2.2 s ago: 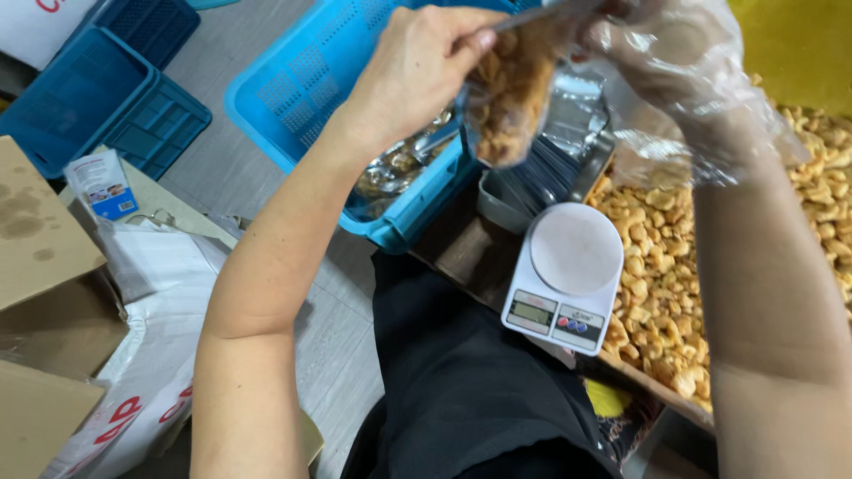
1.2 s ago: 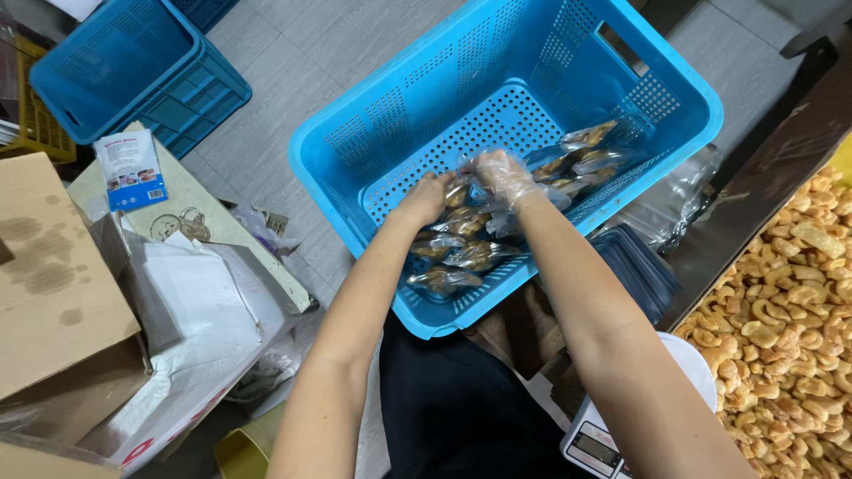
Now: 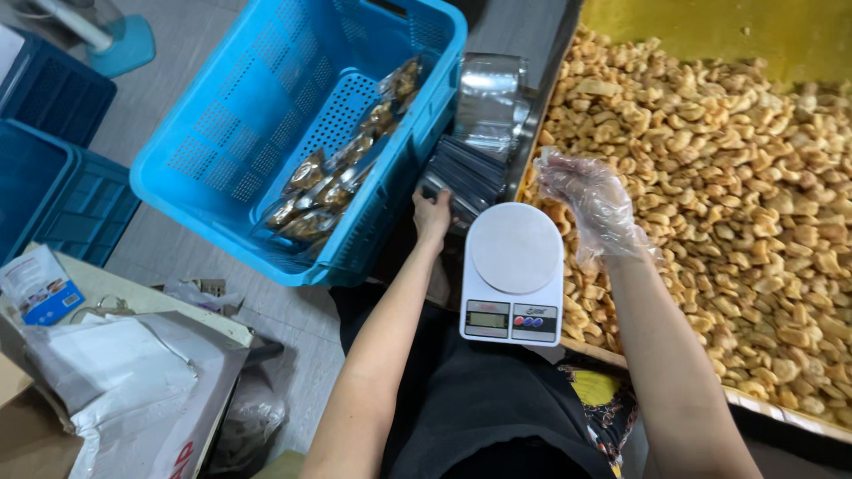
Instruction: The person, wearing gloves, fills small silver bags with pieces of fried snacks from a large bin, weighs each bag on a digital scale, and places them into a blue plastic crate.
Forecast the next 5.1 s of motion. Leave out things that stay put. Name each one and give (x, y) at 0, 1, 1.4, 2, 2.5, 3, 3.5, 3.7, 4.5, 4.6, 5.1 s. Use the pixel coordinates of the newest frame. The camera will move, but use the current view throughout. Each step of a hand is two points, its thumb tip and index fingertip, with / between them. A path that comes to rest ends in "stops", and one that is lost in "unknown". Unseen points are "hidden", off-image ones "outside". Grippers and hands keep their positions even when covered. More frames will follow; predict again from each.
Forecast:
silver snack bag: hidden (662, 210) (667, 233) (678, 219) (653, 230) (687, 239) (705, 244) (702, 254) (663, 247) (660, 247) (716, 255)
left hand: (446, 192)/(421, 185) (673, 243)/(669, 235) (671, 280)/(660, 273) (672, 266)/(685, 262) (660, 263)/(700, 252) (628, 259)/(680, 216) (630, 197)/(608, 170) (611, 207)/(601, 191) (597, 203)/(584, 212) (597, 203)/(591, 206) (616, 201)/(612, 210)
right hand: (556, 177)/(548, 161) (729, 251)/(709, 242) (697, 282)/(685, 288) (682, 260)/(677, 261) (702, 254)/(712, 248) (703, 246)/(698, 247) (732, 279)/(727, 271) (789, 292)/(777, 280) (738, 289)/(725, 267) (733, 292)/(726, 269) (823, 300)/(802, 289)

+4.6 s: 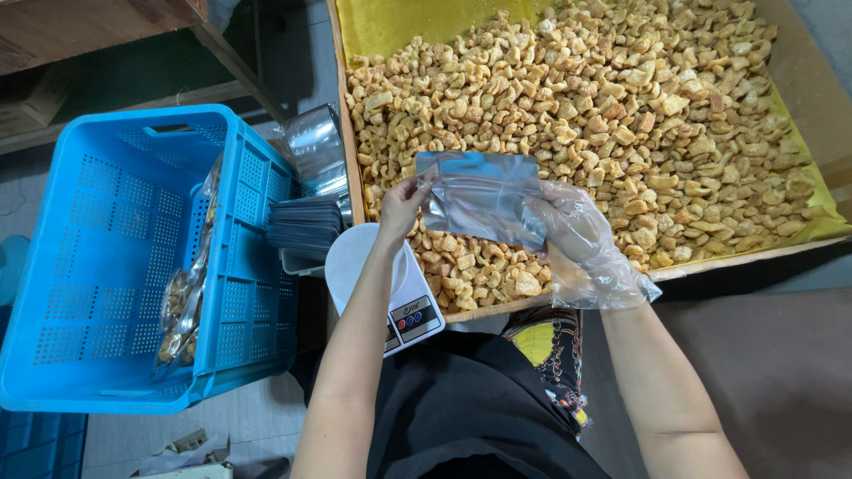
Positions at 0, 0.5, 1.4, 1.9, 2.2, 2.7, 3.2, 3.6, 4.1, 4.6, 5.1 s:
silver snack bag: (479, 197) (508, 183) (504, 171) (499, 158) (510, 152) (511, 148) (523, 152) (529, 166) (529, 160) (528, 166) (508, 166)
handful of fried snacks: hidden hidden hidden hidden hidden hidden (591, 129) (560, 92) (555, 103) hidden hidden
left hand: (427, 186)/(428, 190) (429, 179)/(434, 188) (514, 200)/(518, 189) (469, 172)/(493, 137) (486, 165)/(508, 123) (486, 156)/(506, 120) (502, 155)/(513, 119) (530, 160)/(523, 123) (526, 157)/(518, 117) (527, 152)/(523, 132) (494, 176)/(486, 125)
right hand: (525, 207)/(515, 190) (569, 180)/(559, 179) (513, 179)/(503, 161) (609, 104)/(627, 82) (569, 139)/(611, 89) (566, 171)/(584, 127) (596, 107)/(595, 100) (569, 66)/(574, 47) (558, 69)/(564, 60) (535, 120)/(523, 86) (550, 190)/(581, 134)

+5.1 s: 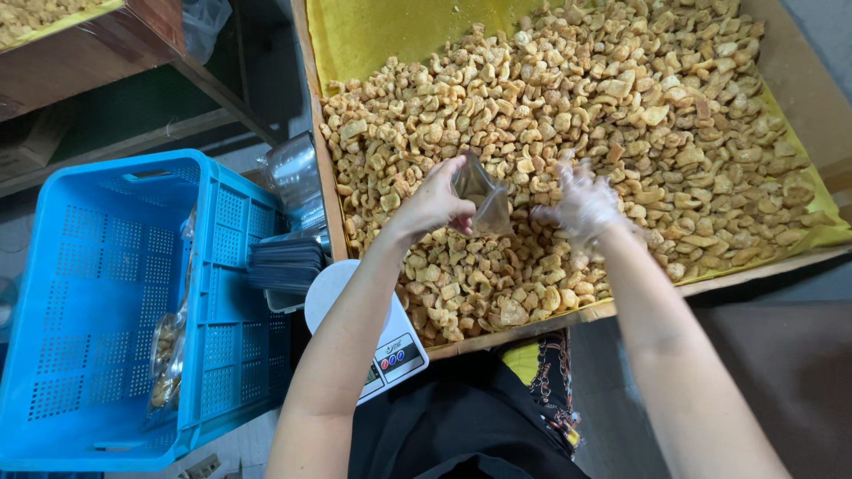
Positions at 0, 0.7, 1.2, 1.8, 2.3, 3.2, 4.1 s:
silver snack bag: (485, 197) (480, 192) (488, 185) stops
handful of fried snacks: hidden (541, 213) (519, 129) (501, 138) (509, 114) hidden hidden
left hand: (470, 210)/(461, 156) (466, 204)/(460, 156) (485, 200)/(474, 151) (486, 197)/(477, 151) (482, 198)/(469, 149) (480, 193)/(475, 152) (471, 194)/(468, 147)
right hand: (533, 213)/(561, 154) (534, 224)/(533, 205) (529, 108)/(521, 104) (499, 117)/(502, 109) (507, 106)/(511, 96) (514, 156)/(481, 149) (568, 247)/(570, 224)

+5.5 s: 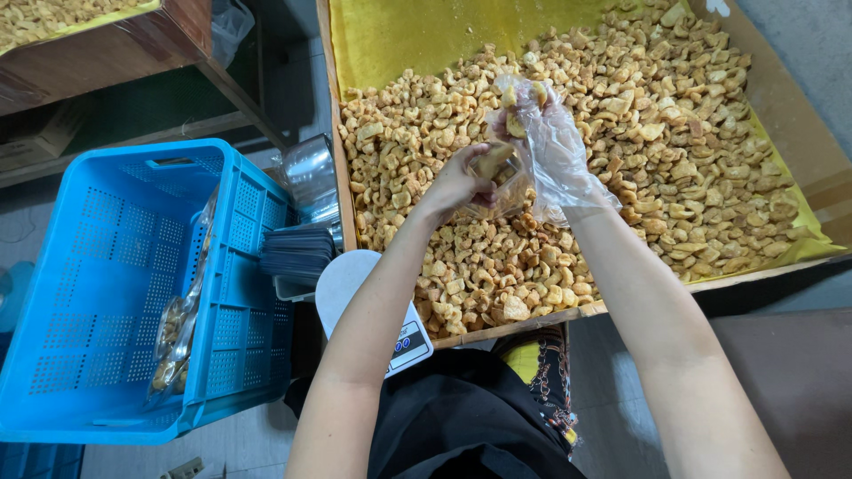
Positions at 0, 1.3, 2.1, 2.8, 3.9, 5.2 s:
silver snack bag: (499, 177) (498, 184) (494, 186) (495, 183) (495, 183) (402, 199)
left hand: (491, 189)/(490, 149) (488, 183)/(495, 144) (481, 185)/(487, 148) (478, 186)/(484, 147) (486, 183)/(488, 153) (376, 195)/(382, 155)
right hand: (524, 97)/(516, 91) (506, 205)/(481, 187) (545, 155)/(522, 146) (543, 244)/(539, 239) (506, 149)/(486, 129) (533, 157)/(535, 119)

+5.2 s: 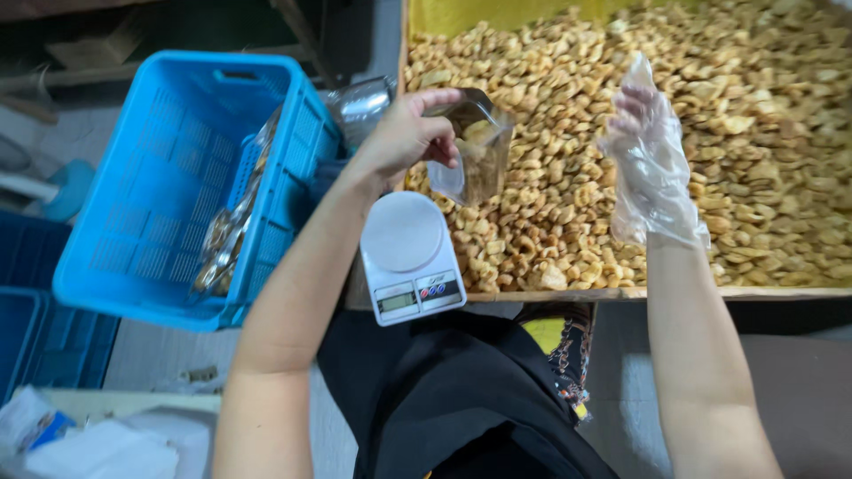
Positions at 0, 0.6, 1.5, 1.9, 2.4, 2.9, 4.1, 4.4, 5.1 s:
silver snack bag: (471, 146) (392, 181) (394, 183) (394, 183) (400, 168) (406, 157) (495, 198) (493, 194) (490, 194)
left hand: (449, 134)/(462, 97) (367, 173)/(364, 135) (330, 253)/(325, 231) (386, 239)/(349, 176) (383, 128)/(360, 139) (380, 97)/(352, 110) (486, 242)/(464, 122) (485, 234)/(457, 119) (489, 234)/(449, 117)
right hand: (615, 129)/(627, 90) (548, 232)/(554, 208) (564, 230)/(562, 219) (560, 233)/(563, 226) (496, 236)/(499, 224) (487, 213)/(467, 211) (532, 167)/(474, 150) (521, 161)/(488, 131) (525, 183)/(494, 176)

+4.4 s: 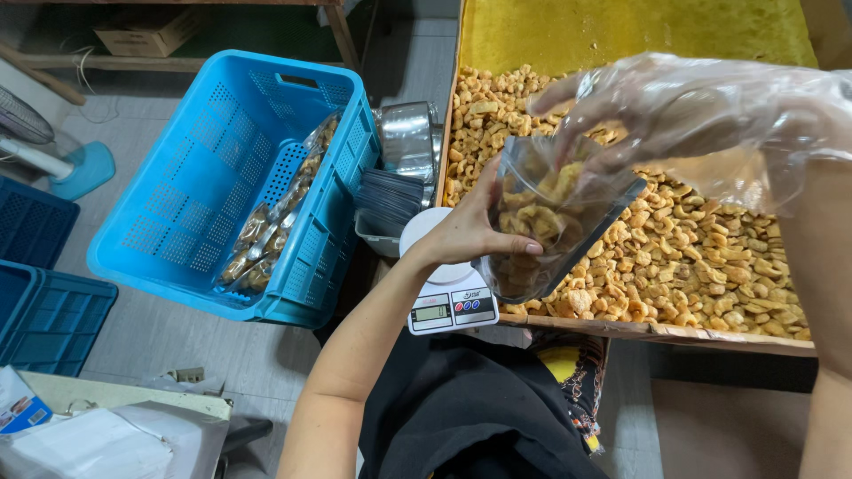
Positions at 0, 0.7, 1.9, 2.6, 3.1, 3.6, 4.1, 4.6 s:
silver snack bag: (549, 217) (547, 216) (442, 205) (449, 220) (447, 218) (462, 215) (478, 230) (468, 215)
left hand: (538, 253)/(517, 146) (540, 254)/(510, 143) (453, 241)/(399, 165) (461, 252)/(403, 183) (458, 257)/(401, 188) (461, 228)/(443, 211) (463, 179)/(434, 174) (460, 198)/(433, 194)
right hand: (587, 187)/(556, 158) (584, 209)/(555, 200) (555, 259)/(557, 264) (542, 229)/(537, 226) (477, 181)/(481, 171) (510, 213)/(505, 184) (519, 197)/(502, 183) (551, 201)/(548, 191)

